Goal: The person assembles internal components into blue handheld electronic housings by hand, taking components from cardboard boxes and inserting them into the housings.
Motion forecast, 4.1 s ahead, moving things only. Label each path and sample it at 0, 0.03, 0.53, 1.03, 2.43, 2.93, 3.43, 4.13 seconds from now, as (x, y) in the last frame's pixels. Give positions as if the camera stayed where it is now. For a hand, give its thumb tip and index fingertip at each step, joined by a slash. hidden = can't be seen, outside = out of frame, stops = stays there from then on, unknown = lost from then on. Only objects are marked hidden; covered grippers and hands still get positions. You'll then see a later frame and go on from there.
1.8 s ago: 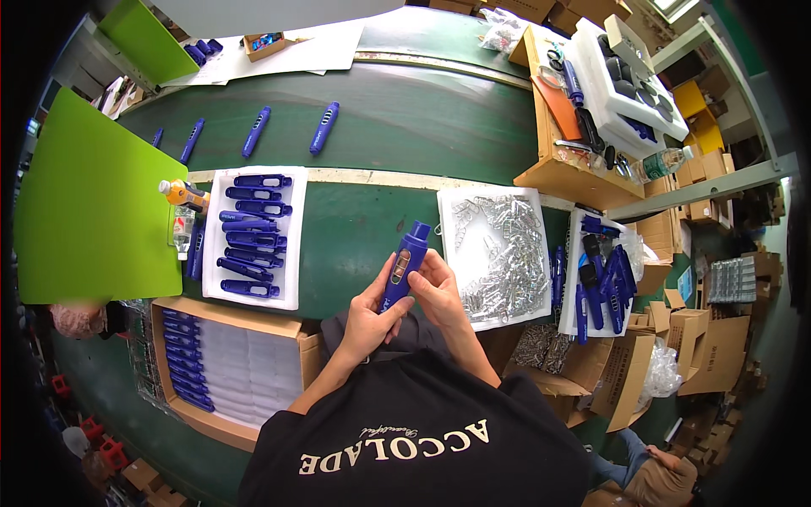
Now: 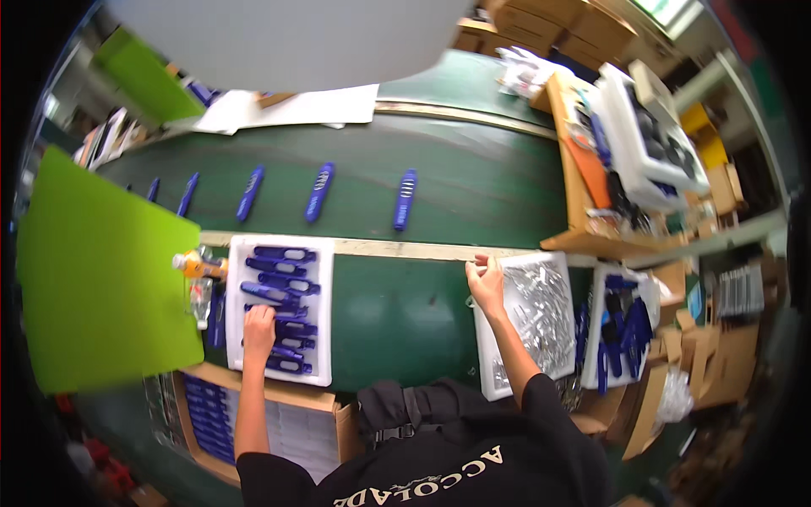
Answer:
blue plastic housing: (279, 314) (279, 314) (302, 336) (442, 354) (474, 352) (475, 351) (470, 364) (434, 328)
small silver insert: hidden hidden (525, 314) (494, 374) hidden hidden (476, 374) (436, 320)
left hand: (275, 318)/(273, 312) (272, 320)/(271, 315) (305, 342)/(302, 338) (437, 361)/(439, 351) (456, 356)/(454, 344) (463, 370)/(458, 346) (464, 378)/(445, 338) (442, 348)/(418, 317)
right hand: (468, 255)/(479, 249) (477, 267)/(486, 261) (511, 314)/(520, 306) (490, 347)/(485, 333) (472, 340)/(458, 344) (485, 329)/(466, 324) (476, 345)/(465, 336) (431, 318)/(442, 302)

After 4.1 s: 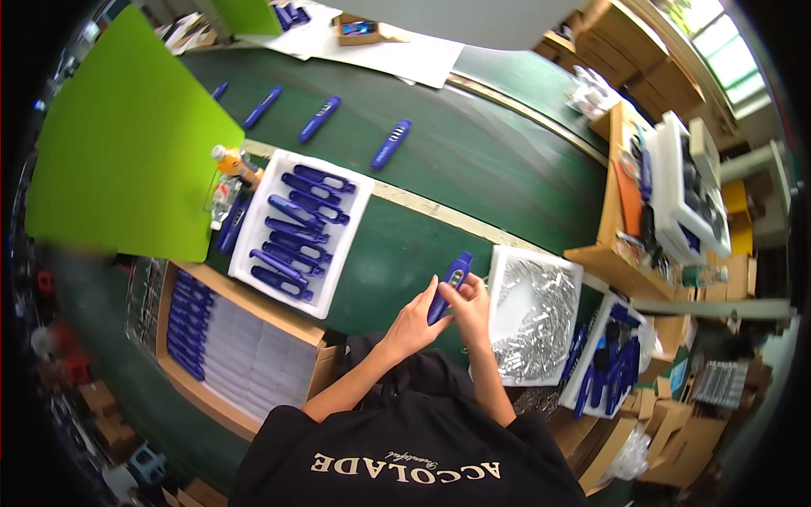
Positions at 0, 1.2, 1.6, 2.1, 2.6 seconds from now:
blue plastic housing: (449, 288) (478, 180) stops
blue plastic housing: (295, 212) (284, 238) (383, 306) (427, 318) (425, 322)
small silver insert: (455, 278) (481, 170) stops
left hand: (447, 314)/(433, 277) (267, 254)/(265, 233) (370, 318)/(391, 297) (418, 327)/(437, 314) (419, 327)/(434, 319)
right hand: (445, 283)/(459, 272) (520, 259)/(526, 256) (525, 280)/(533, 277) (523, 275)/(538, 274) (516, 298)/(516, 289)

